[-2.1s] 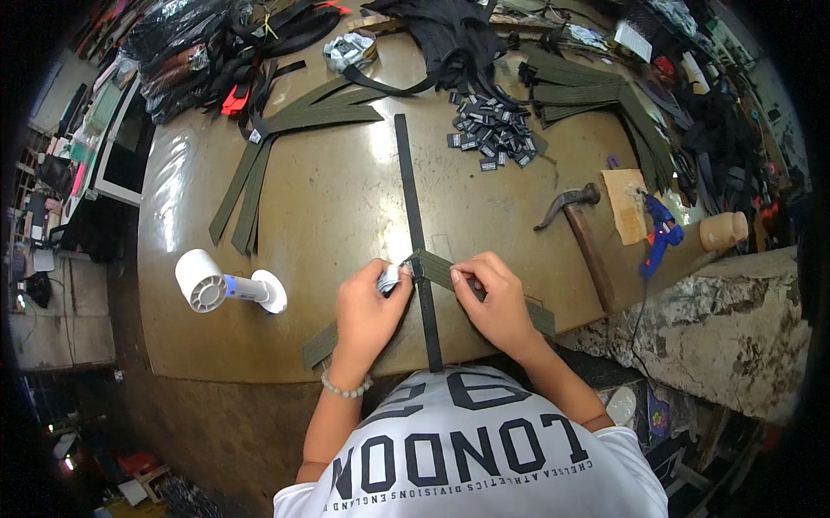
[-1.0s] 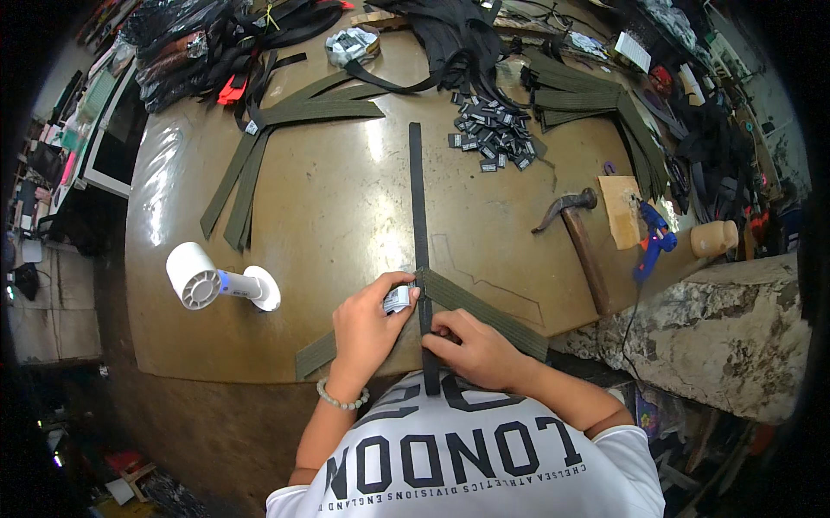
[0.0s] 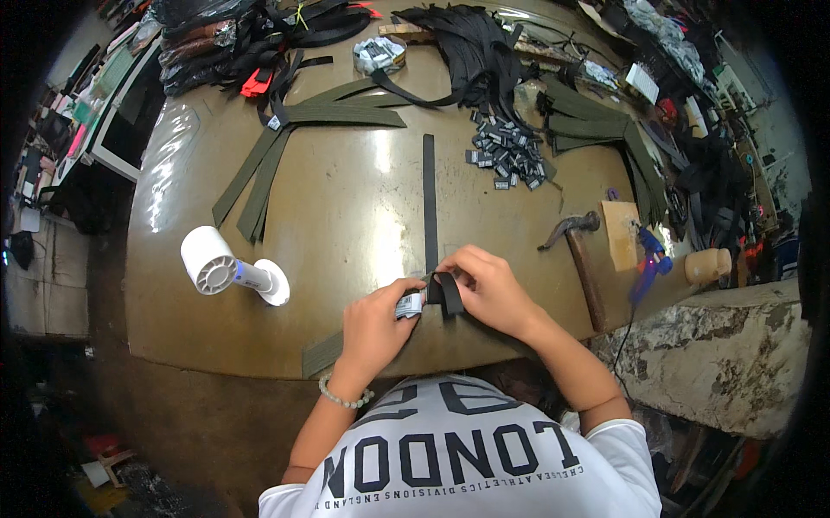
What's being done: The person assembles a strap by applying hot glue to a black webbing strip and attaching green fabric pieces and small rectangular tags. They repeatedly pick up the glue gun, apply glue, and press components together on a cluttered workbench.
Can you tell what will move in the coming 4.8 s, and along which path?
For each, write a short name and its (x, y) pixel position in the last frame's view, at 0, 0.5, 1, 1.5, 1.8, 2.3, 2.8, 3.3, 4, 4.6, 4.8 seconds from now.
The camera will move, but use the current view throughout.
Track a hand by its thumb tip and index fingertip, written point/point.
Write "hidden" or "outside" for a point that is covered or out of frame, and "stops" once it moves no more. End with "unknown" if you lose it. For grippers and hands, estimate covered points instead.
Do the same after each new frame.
black webbing strip: (431, 256) (432, 251) (430, 237) (433, 255) (432, 255) (429, 254) (429, 254) (493, 214) (466, 251) (436, 306) (443, 306)
green V-shaped fabric piece: (432, 291) (426, 296) (439, 288) (426, 291) (428, 289) (429, 286) (432, 283) (461, 264) (452, 265) (445, 267) (440, 265)
claw hammer with wooden handle: (581, 259) (581, 259) (581, 259) (581, 259) (581, 259) (522, 278) (508, 281) (580, 255) stops
bunch of white labels: (409, 304) (411, 304) (416, 303) (407, 306) (409, 309) (402, 295) (411, 299) (430, 288) (419, 275) stops
left hand: (425, 299)/(419, 286) (427, 299)/(419, 285) (434, 300)/(423, 277) (421, 304)/(423, 270) (418, 304)/(420, 282) (404, 300)/(399, 261) (424, 305)/(412, 280) (448, 290)/(442, 286) (422, 282)/(413, 270) (412, 278)/(425, 258) (406, 281)/(420, 260)
right hand: (454, 284)/(444, 272) (449, 273)/(437, 266) (441, 267)/(435, 259) (454, 329)/(439, 297) (460, 318)/(440, 292) (515, 297)/(519, 281) (511, 294)/(526, 288) (486, 263)/(461, 254) (453, 287)/(430, 258) (439, 298)/(433, 287) (449, 356)/(441, 346)

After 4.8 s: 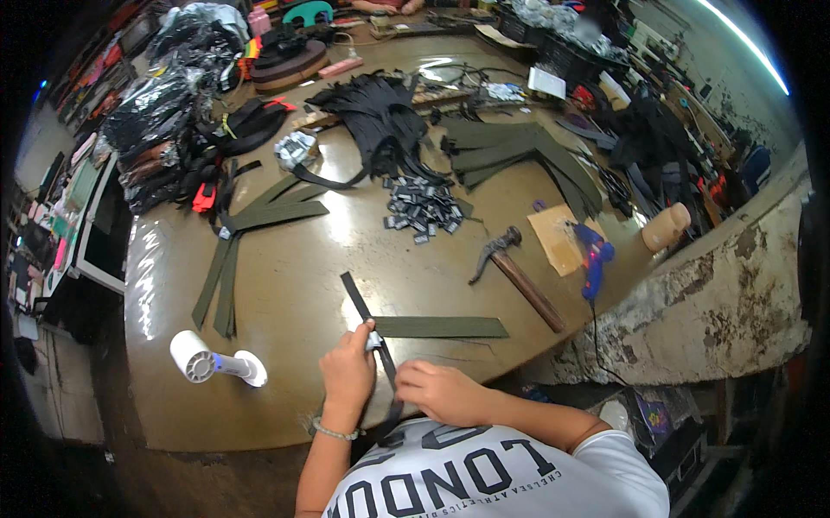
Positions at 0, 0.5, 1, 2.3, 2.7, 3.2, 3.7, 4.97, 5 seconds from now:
black webbing strip: (386, 359) (383, 381) stops
blue hot glue gun: (595, 253) (585, 233) (403, 285) (582, 250) stops
bunch of white labels: (373, 341) (369, 366) (369, 361) (361, 339) (354, 359) (344, 364) (363, 366) (357, 346) (357, 341)
single white printed label: hidden hidden hidden hidden (364, 318) (398, 357) (394, 368) (382, 333) (381, 329)
left hand: (363, 344)/(370, 324) (365, 355)/(359, 336) (366, 352)/(365, 335) (358, 332)/(361, 303) (330, 335)/(348, 313) (381, 351)/(383, 338) (395, 362)/(396, 346) (374, 338)/(368, 339) (374, 334)/(366, 336)
right hand: (418, 401)/(407, 394) (569, 238)/(587, 229) (406, 299)/(415, 263) (421, 339)/(418, 323) (377, 342)/(376, 344) (412, 342)/(406, 339) (400, 358)/(400, 356) (388, 336)/(396, 339) (386, 333)/(398, 336)

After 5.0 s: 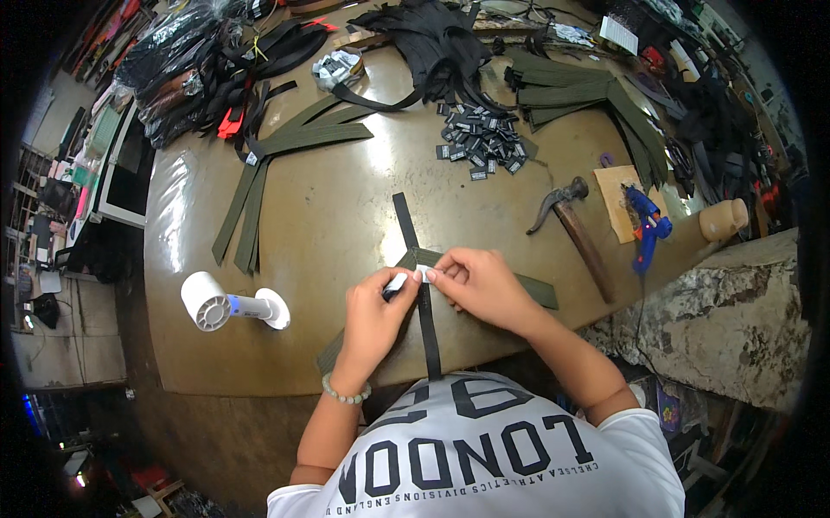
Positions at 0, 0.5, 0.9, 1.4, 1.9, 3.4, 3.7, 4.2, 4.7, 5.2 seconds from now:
black webbing strip: (425, 298) (425, 298) (425, 298) (427, 290) (416, 276) (405, 232) (405, 232) (405, 232) (437, 186) (260, 111)
green V-shaped fabric piece: (418, 258) (418, 258) (418, 258) (418, 258) (418, 258) (418, 258) (418, 258) (418, 258) (437, 221) (270, 143)
claw hammer with wooden handle: (578, 231) (578, 231) (578, 231) (578, 231) (578, 231) (471, 283) (485, 282) (576, 238) stops
bunch of white labels: (394, 285) (390, 264) (384, 304) (390, 277) (398, 275) (372, 275) (405, 287) (380, 300) (399, 224) (301, 131)
single white printed label: (424, 273) (421, 260) (421, 262) (421, 260) (426, 280) (426, 280) (426, 280) (426, 280) (456, 235) (337, 178)
left hand: (415, 278)/(406, 280) (409, 254)/(387, 265) (410, 296)/(396, 292) (409, 276)/(399, 271) (411, 277)/(396, 264) (376, 278)/(375, 265) (426, 286)/(396, 273) (399, 301)/(382, 284) (391, 230)/(402, 212) (298, 131)/(293, 115)
right hand: (429, 278)/(441, 282) (425, 264)/(442, 273) (423, 264)/(441, 272) (425, 266)/(443, 266) (418, 253)/(410, 238) (473, 310)/(488, 301) (490, 302)/(506, 300) (583, 252)/(598, 246) (580, 250)/(596, 245) (576, 252)/(594, 248)

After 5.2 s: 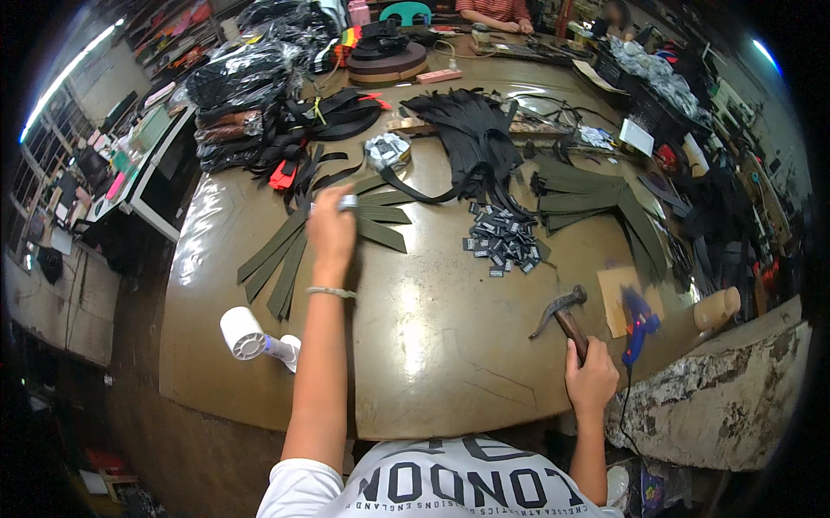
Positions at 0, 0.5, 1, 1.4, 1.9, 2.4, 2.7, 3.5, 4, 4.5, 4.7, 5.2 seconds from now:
blue hot glue gun: (638, 320) (638, 320) (638, 320) (638, 320) (638, 320) (638, 320) (652, 306) (483, 338) (590, 287) (602, 329) stops
bunch of white labels: (348, 202) (390, 155) (420, 349) (402, 415) (416, 416) (414, 430) (415, 431) (416, 439) (411, 439) (403, 439) (406, 439) (411, 439)
single white printed label: (378, 255) (315, 209) stops
black webbing strip: (423, 198) (412, 157) (454, 317) (434, 320) (420, 321) stops
green V-shaped fabric piece: hidden hidden hidden hidden hidden hidden hidden hidden hidden (625, 194) (623, 192) (448, 316)
left hand: (345, 202)/(343, 186) (397, 153)/(392, 147) (444, 330)/(437, 332) (423, 410)/(415, 408) (434, 416)/(418, 409) (434, 438)/(432, 417) (436, 437)/(433, 418) (436, 439)/(432, 419) (432, 438)/(427, 421) (426, 442)/(418, 422) (429, 439)/(423, 421) (432, 439)/(428, 419)
right hand: (572, 344)/(589, 341) (569, 343)/(587, 341) (457, 330)/(439, 324) (441, 266)/(434, 260) (420, 246)/(430, 235) (610, 313)/(650, 303) (639, 311)/(665, 305) (475, 356)/(486, 316) (574, 311)/(593, 295) (626, 208)/(634, 195) (618, 206)/(631, 193) (469, 331)/(465, 306)

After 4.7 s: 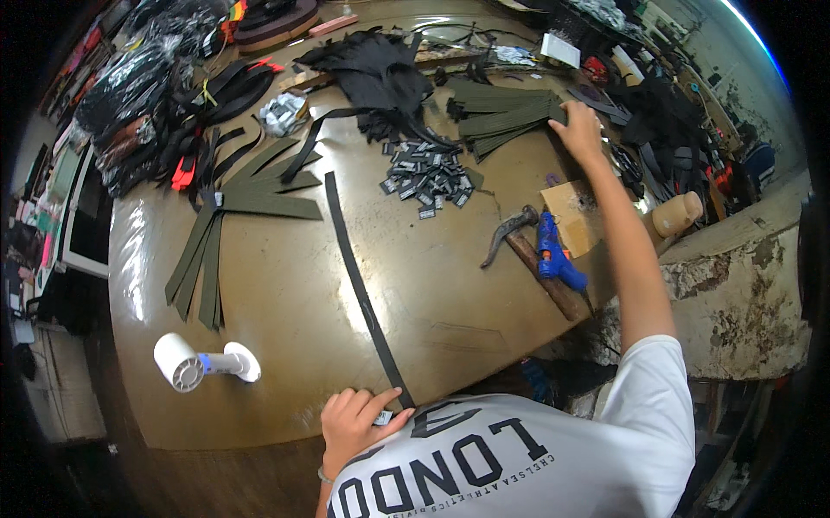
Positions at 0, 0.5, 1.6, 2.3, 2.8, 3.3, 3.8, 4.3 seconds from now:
blue hot glue gun: (555, 256) (555, 256) (555, 256) (563, 250) (608, 217) (412, 279) (407, 285) (455, 302)
bunch of white labels: (384, 417) (389, 415) (369, 383) (356, 357) stops
green V-shaped fabric piece: (554, 106) (367, 289) (363, 316) (369, 314) (367, 325) stops
left hand: (407, 409)/(394, 394) (410, 409)/(398, 390) (384, 372)/(378, 362) (354, 350)/(362, 321) (358, 342)/(360, 322) stops
right hand: (550, 121)/(563, 106) (408, 291)/(396, 263) (398, 327)/(374, 305) (577, 273)/(581, 229) (598, 227)/(603, 213) (409, 299)/(420, 261) (403, 305)/(419, 267) (465, 306)/(478, 279)

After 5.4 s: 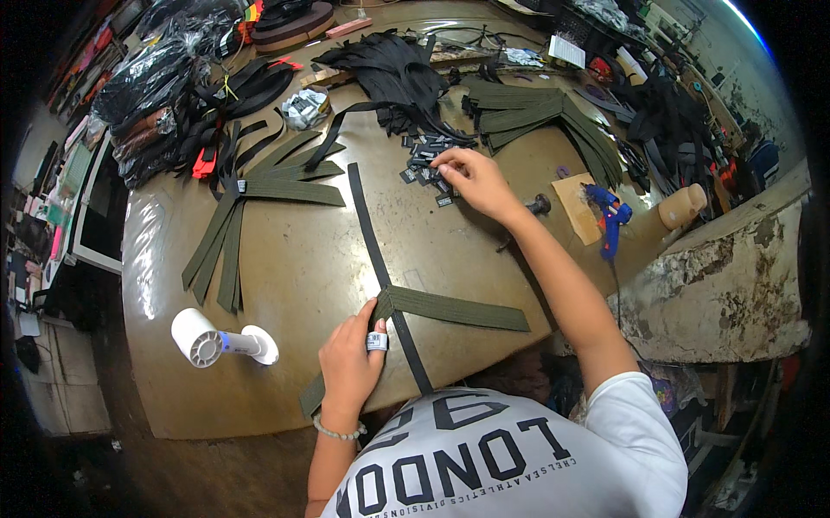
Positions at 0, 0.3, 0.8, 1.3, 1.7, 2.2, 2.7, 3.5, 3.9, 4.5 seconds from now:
claw hammer with wooden handle: (532, 223) (532, 223) (532, 223) (532, 223) (532, 223) (532, 223) (532, 223) (532, 223) (471, 303) (517, 252)
bunch of white labels: (376, 341) (388, 351) (392, 379) (392, 345) (384, 326) (386, 326) (393, 329) (404, 321) (365, 331) (397, 338)
small black rectangular tag: (436, 170) (441, 273) (413, 301) (411, 300) (409, 300) stops
left hand: (382, 325)/(373, 304) (390, 337)/(382, 313) (404, 364)/(396, 339) (399, 336)/(394, 328) (396, 318)/(381, 306) (403, 316)/(378, 307) (398, 318)/(390, 293) (404, 320)/(394, 293) (365, 336)/(362, 304) (398, 333)/(380, 314)
right hand: (441, 169)/(436, 167) (446, 267)/(437, 261) (411, 310)/(410, 299) (409, 309)/(408, 296) (409, 312)/(404, 299) (388, 279)/(387, 278) (401, 278)/(401, 272) (482, 294)/(473, 270) (480, 314)/(494, 306) (527, 265)/(536, 243)

